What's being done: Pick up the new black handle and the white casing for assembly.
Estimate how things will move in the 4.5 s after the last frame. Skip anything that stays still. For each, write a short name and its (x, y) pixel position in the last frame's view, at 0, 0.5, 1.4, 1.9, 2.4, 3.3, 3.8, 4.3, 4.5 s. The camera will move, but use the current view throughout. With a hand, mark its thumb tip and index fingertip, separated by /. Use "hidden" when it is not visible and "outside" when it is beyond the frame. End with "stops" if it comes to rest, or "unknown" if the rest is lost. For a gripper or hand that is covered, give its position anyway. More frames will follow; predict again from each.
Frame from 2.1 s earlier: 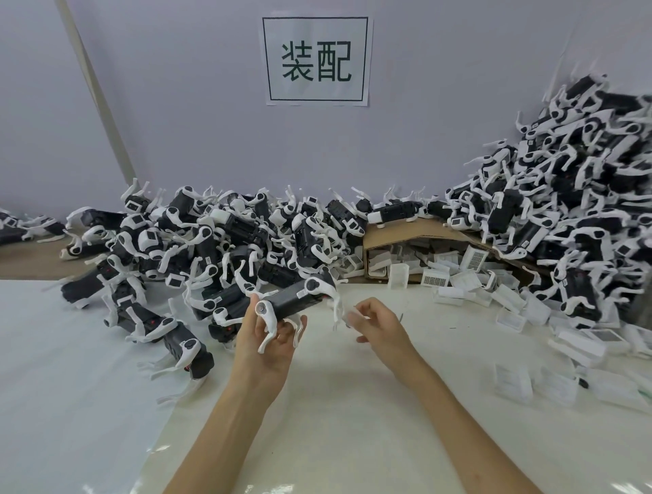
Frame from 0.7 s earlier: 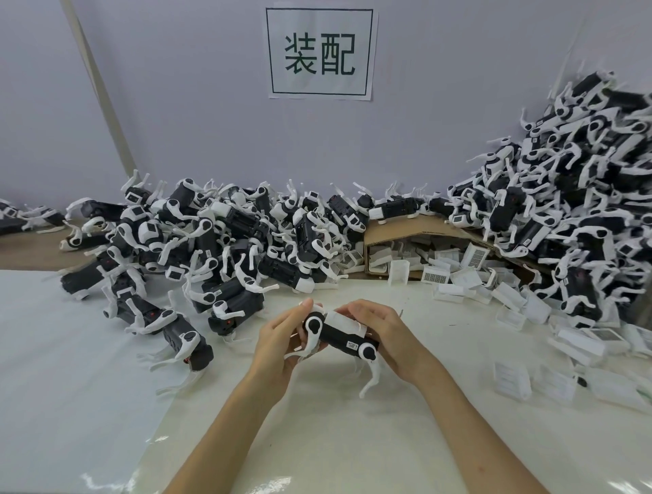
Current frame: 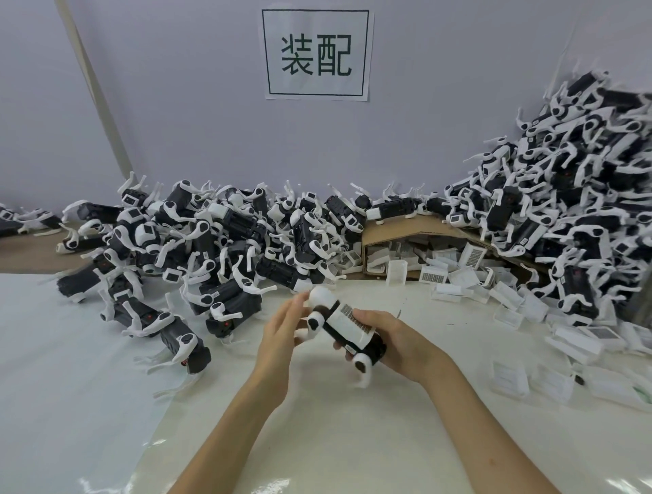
black handle with white legs: (344, 331) (346, 309) (339, 318) (337, 318) (335, 319) (342, 334) (341, 327) (323, 325) (322, 323)
white casing with grille: (349, 324) (348, 308) (340, 319) (339, 320) (335, 321) (344, 328) (340, 337) (320, 336) (317, 334)
left hand: (302, 293)/(319, 296) (340, 320)/(351, 314) (341, 336)/(345, 314) (336, 334)/(343, 314) (345, 330)/(341, 311) (335, 324)/(333, 348) (352, 348)/(343, 319) (324, 348)/(322, 319) (312, 346)/(322, 316)
right hand: (350, 307)/(330, 327) (353, 300)/(340, 303) (333, 319)/(328, 308) (335, 308)/(325, 309) (329, 313)/(326, 307) (347, 302)/(340, 304) (335, 322)/(340, 307) (325, 331)/(332, 308) (322, 328)/(328, 306)

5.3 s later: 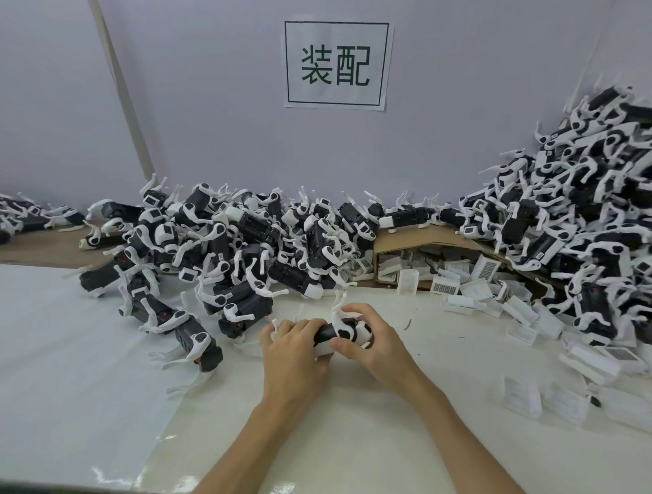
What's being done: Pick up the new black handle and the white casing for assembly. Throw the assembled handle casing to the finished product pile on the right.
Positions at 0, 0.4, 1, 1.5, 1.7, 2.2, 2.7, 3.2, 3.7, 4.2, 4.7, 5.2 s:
black handle with white legs: (331, 334) (316, 316) (320, 319) (341, 341) (338, 346) (388, 341) (619, 52) (619, 52) (619, 52) (603, 405) (496, 389) outside
white casing with grille: (325, 348) (317, 315) (316, 312) (339, 337) (334, 343) (390, 334) hidden hidden hidden hidden (491, 386) hidden
left hand: (328, 347)/(329, 332) (329, 315)/(330, 323) (334, 313)/(338, 318) (340, 318)/(346, 334) (321, 310)/(331, 334) (294, 310)/(315, 329) (296, 311)/(316, 332) (295, 314)/(315, 330) (299, 316)/(318, 330) (303, 317)/(321, 332) (308, 316)/(323, 336) (308, 314)/(324, 339)
right hand: (329, 339)/(339, 311) (326, 339)/(330, 314) (348, 312)/(338, 317) (360, 306)/(364, 321) (360, 317)/(348, 307) (406, 308)/(392, 309) (430, 209)/(429, 192) (438, 300)/(430, 290) outside (571, 422)/(590, 392) (529, 411)/(510, 389) (627, 43)/(605, 60)

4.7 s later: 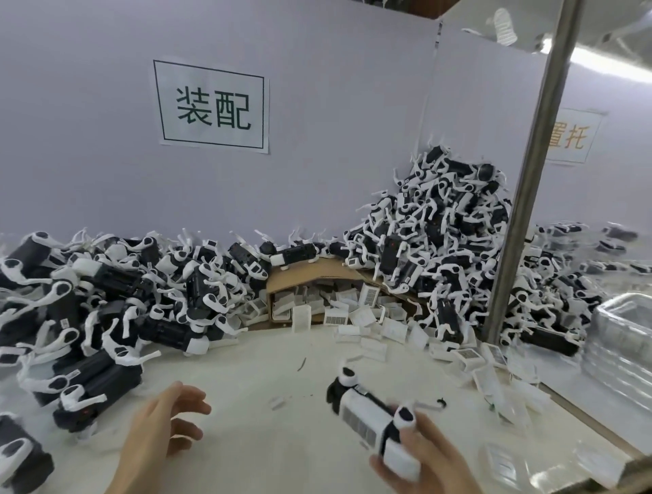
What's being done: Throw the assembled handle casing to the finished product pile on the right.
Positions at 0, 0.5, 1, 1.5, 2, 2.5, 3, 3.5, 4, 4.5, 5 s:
black handle with white legs: (371, 420) (457, 104) hidden hidden hidden hidden hidden hidden hidden hidden hidden
black handle with white legs: (99, 395) (99, 395) (99, 395) (107, 388) (121, 389) (220, 357) (211, 361) (215, 364) (199, 366) stops
left hand: (182, 381)/(202, 401) (183, 379)/(204, 404) (188, 385)/(206, 405) (120, 385)/(84, 350) (115, 397)/(123, 383) (225, 353)/(227, 349) (204, 361)/(217, 371) (199, 360)/(214, 382) (189, 361)/(209, 375) (193, 366)/(210, 384) (194, 365)/(214, 375)
right hand: (394, 436)/(380, 417) (427, 122)/(418, 131) (255, 383)/(252, 367) (257, 394)/(251, 380) (257, 390)/(251, 381) (273, 383)/(276, 368) (316, 330)/(344, 301) (321, 324)/(343, 304) (316, 325)/(319, 306) (481, 361)/(487, 361) (325, 365)/(329, 354)

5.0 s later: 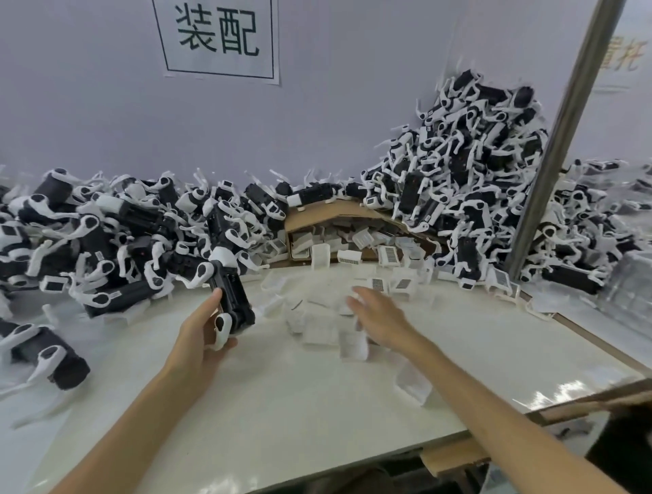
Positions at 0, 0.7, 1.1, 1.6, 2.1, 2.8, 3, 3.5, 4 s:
black handle with white legs: (232, 293) (233, 294) (232, 294) (240, 295) (239, 295) (231, 294) (231, 294) (217, 291) (213, 289)
white casing with grille: hidden hidden (376, 312) (376, 312) (376, 312) (376, 312) (376, 312) (340, 308) (304, 303)
left hand: (224, 290)/(244, 299) (222, 289)/(235, 309) (225, 294)/(243, 304) (229, 291)/(239, 316) (231, 292)/(251, 304) (224, 289)/(238, 310) (223, 289)/(238, 310) (208, 288)/(226, 295) (206, 285)/(229, 290)
right hand: (347, 295)/(350, 287) (481, 296)/(481, 286) (441, 270)/(433, 264) (456, 291)/(449, 292) (391, 277)/(393, 262) (338, 267)/(329, 261) (316, 265)/(309, 257) (272, 363)/(248, 344) (293, 317)/(281, 286)

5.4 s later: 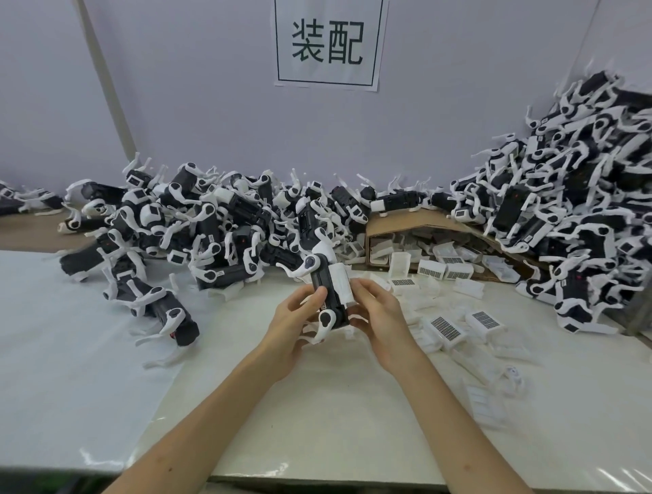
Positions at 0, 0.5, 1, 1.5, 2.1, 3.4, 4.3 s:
black handle with white legs: (328, 288) (329, 291) (331, 293) (331, 293) (322, 304) (334, 303) (395, 193)
white casing with grille: (341, 284) (335, 287) (335, 284) (334, 290) (324, 307) (340, 300) (406, 187)
left hand: (330, 289)/(337, 297) (326, 285)/(341, 293) (311, 280)/(344, 289) (333, 296)/(344, 297) (327, 288)/(338, 298) (313, 284)/(316, 288) (252, 274)/(273, 273)
right hand: (348, 282)/(341, 283) (344, 284)/(332, 286) (336, 289)/(325, 293) (332, 297)/(325, 305) (337, 287)/(321, 300) (357, 275)/(356, 292) (424, 175)/(414, 189)

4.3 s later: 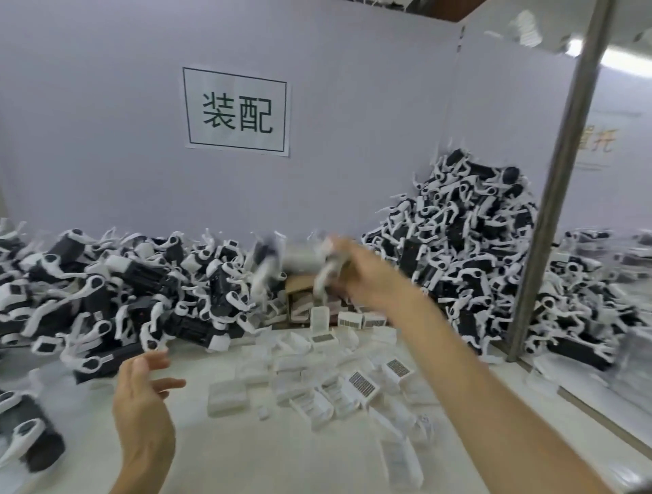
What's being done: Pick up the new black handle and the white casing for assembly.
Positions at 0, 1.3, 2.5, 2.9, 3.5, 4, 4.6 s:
black handle with white legs: hidden hidden (223, 288) (226, 290) (230, 294) (227, 296) (230, 325)
white casing with grille: hidden hidden hidden hidden (258, 325) (278, 303) (300, 331)
black handle with white legs: (193, 330) (187, 322) (140, 380) stops
left hand: (141, 361)/(169, 355) (240, 340)/(241, 313) (222, 250)/(199, 223) (222, 274)/(205, 242) (206, 311)/(204, 271) (198, 289)/(207, 280) (222, 312)/(226, 310)
right hand: (320, 243)/(313, 255) (256, 327)/(258, 305) (222, 327)/(226, 312) (204, 320)/(210, 299) (265, 338)/(262, 314) (268, 309)/(274, 295) (299, 316)/(295, 307)

